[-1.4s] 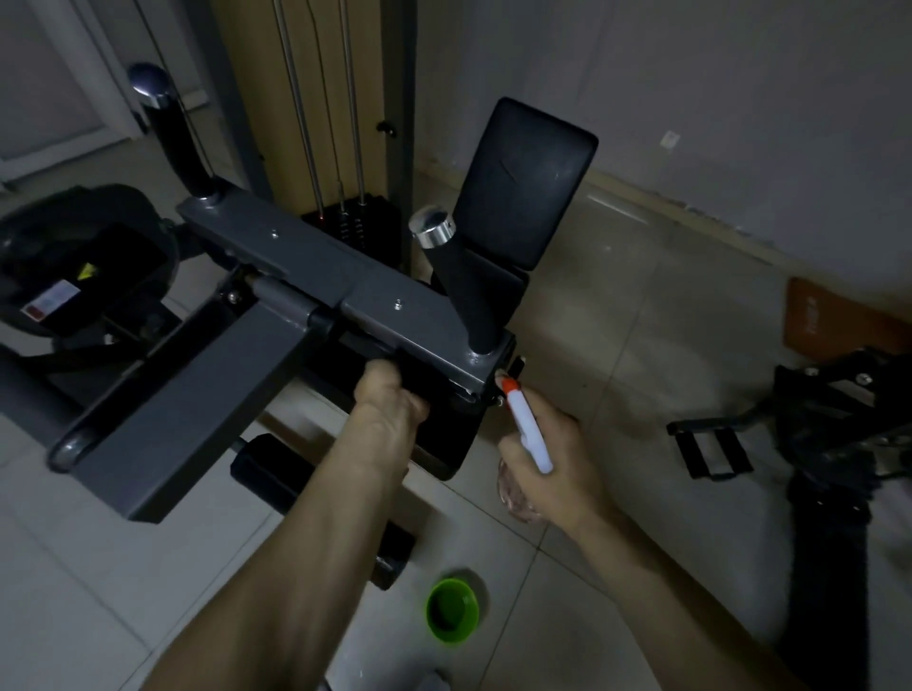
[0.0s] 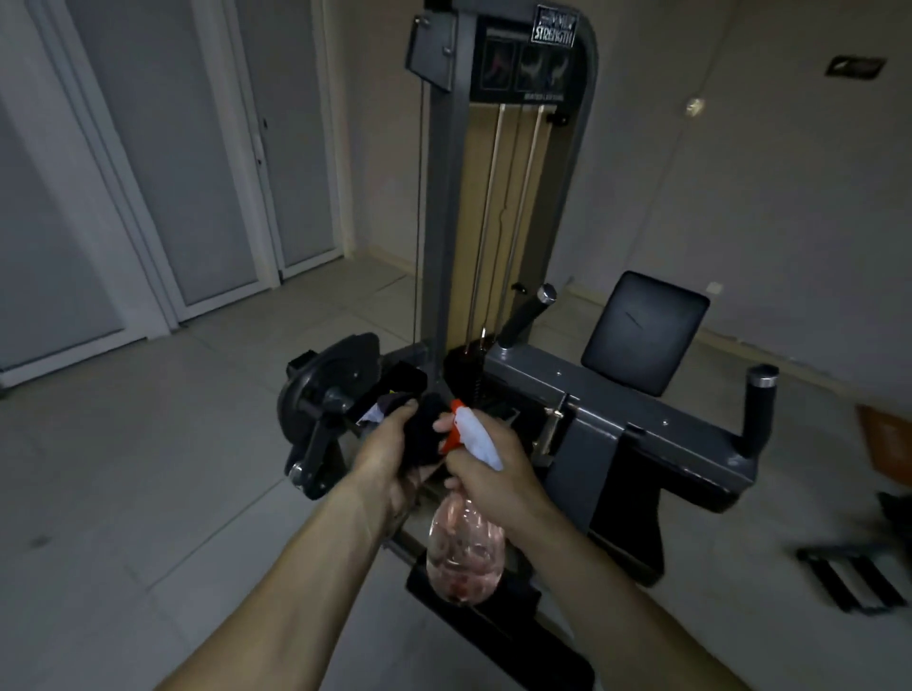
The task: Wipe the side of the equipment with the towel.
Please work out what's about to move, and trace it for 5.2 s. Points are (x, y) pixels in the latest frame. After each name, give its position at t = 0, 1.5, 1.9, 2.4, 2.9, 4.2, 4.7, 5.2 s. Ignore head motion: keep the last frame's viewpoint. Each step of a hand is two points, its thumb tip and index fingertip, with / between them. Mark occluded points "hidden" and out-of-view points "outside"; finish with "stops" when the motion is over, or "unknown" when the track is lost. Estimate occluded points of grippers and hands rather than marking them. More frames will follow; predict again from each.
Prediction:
pink spray bottle with white and red trigger head: (467, 516) (559, 362) (576, 389) (537, 378) (517, 408) (481, 389) stops
black towel: (422, 430) (537, 413) (544, 419) (539, 428) (531, 420) (484, 369) (483, 372) (474, 379)
left hand: (415, 406)/(434, 412) (542, 404)/(544, 414) (549, 408)/(552, 417) (543, 413)/(555, 426) (537, 407)/(548, 417) (480, 380)/(481, 373) (481, 380)/(484, 371) (485, 381)/(493, 387)
right hand: (454, 454)/(434, 433) (585, 327)/(586, 347) (594, 363)/(616, 356) (551, 362)/(552, 353) (524, 389)/(531, 389) (486, 378)/(494, 361) (483, 382)/(490, 368) (485, 388)/(488, 373)

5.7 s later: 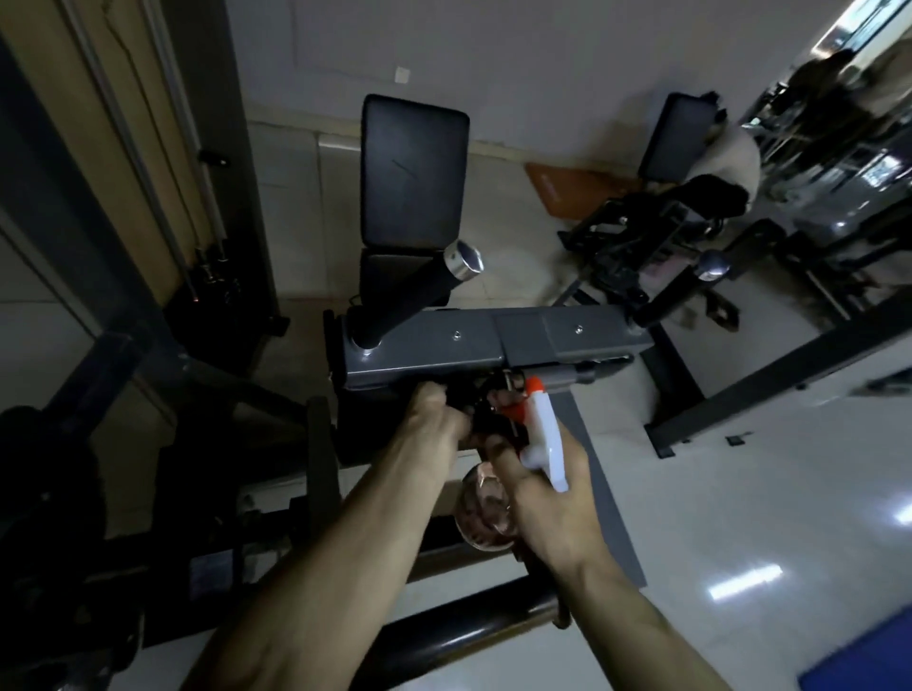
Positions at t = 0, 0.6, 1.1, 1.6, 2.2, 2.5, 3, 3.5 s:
pink spray bottle with white and red trigger head: (507, 477) (505, 479) (722, 506) outside (885, 361) (787, 262) (660, 215) (533, 234)
black towel: (456, 398) (394, 401) (642, 410) (885, 534) (804, 342) (726, 269) (632, 233) (544, 261)
left hand: (446, 392)/(461, 388) (396, 393)/(405, 389) (643, 368)/(676, 374) (886, 525)/(896, 521) (808, 317)/(806, 326) (723, 249)/(729, 254) (622, 217)/(619, 218) (530, 254)/(523, 256)
right hand: (499, 449)/(489, 420) (495, 442)/(508, 454) (727, 443)/(753, 394) outside (874, 327)/(884, 326) (783, 230)/(774, 218) (646, 197)/(632, 190) (533, 239)/(502, 228)

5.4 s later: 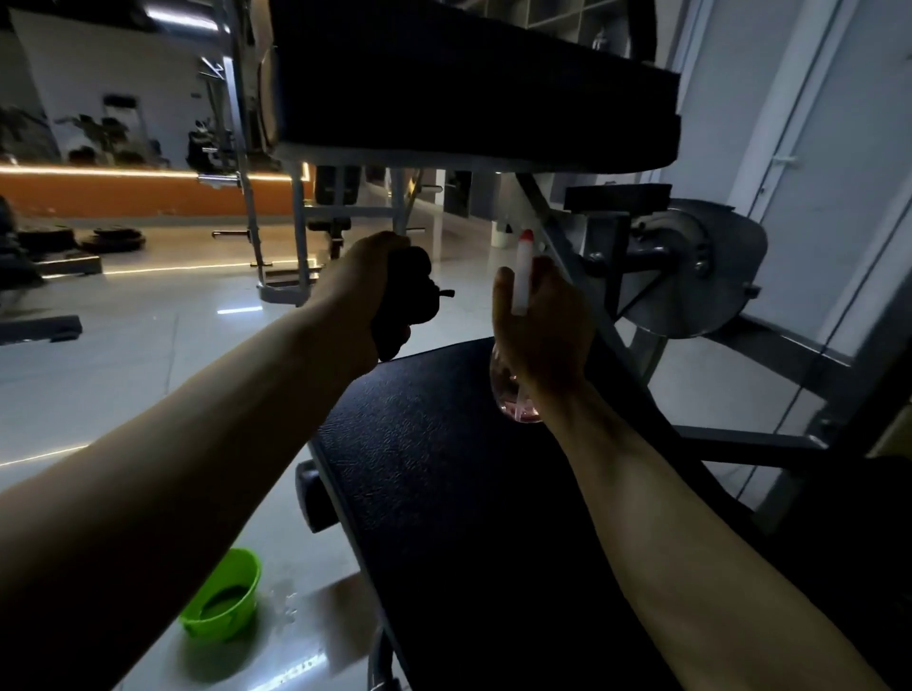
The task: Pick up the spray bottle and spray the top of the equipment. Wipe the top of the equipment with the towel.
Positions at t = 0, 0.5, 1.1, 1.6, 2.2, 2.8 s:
pink spray bottle with white and red trigger head: hidden (570, 332) (161, 493) outside outside outside
black towel: hidden hidden (129, 512) outside (120, 523) (427, 373)

